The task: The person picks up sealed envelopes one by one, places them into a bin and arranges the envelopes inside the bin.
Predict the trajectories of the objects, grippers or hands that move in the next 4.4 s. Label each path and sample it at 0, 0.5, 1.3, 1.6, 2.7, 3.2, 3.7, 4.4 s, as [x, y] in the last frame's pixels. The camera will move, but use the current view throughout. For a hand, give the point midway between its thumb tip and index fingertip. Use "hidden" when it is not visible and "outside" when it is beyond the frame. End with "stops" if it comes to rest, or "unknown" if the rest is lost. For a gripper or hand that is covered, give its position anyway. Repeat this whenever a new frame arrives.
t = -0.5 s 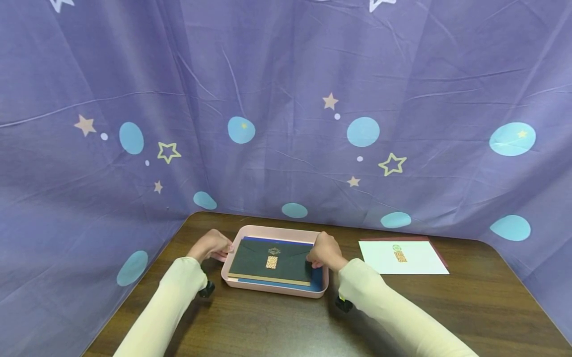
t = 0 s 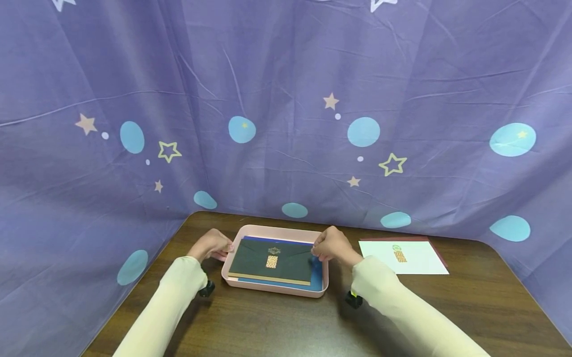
right hand: [308, 251] [337, 231] [392, 227] [407, 232] [422, 257] stops

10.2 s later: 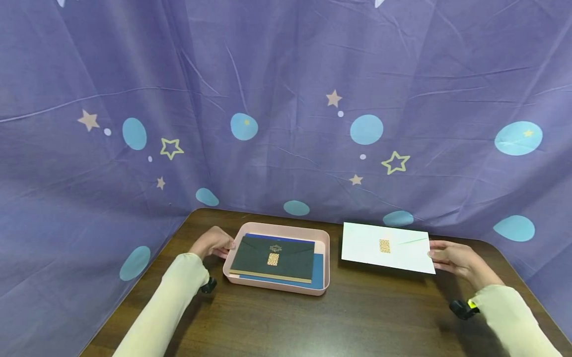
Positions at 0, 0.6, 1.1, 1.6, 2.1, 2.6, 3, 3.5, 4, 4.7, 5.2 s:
pale mint envelope: [386, 248] [364, 242] [348, 243] [335, 243] [326, 246] [315, 245] [309, 245] [304, 244] [296, 244] [284, 243] [280, 245]
right hand: [420, 251] [397, 243] [378, 241] [367, 240] [356, 241] [344, 239] [337, 238] [332, 237] [324, 236] [313, 238] [309, 239]

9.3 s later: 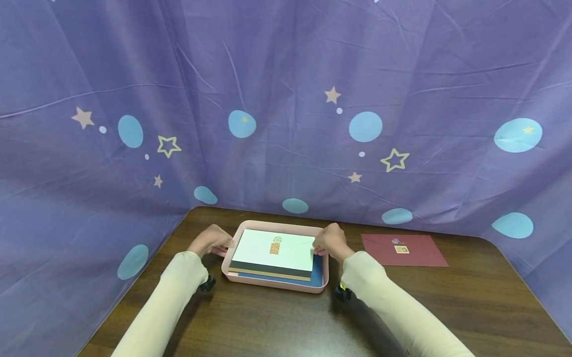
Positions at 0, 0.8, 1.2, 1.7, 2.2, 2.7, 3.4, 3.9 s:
right hand: [309, 244] [339, 231] [373, 233] [403, 241] unknown

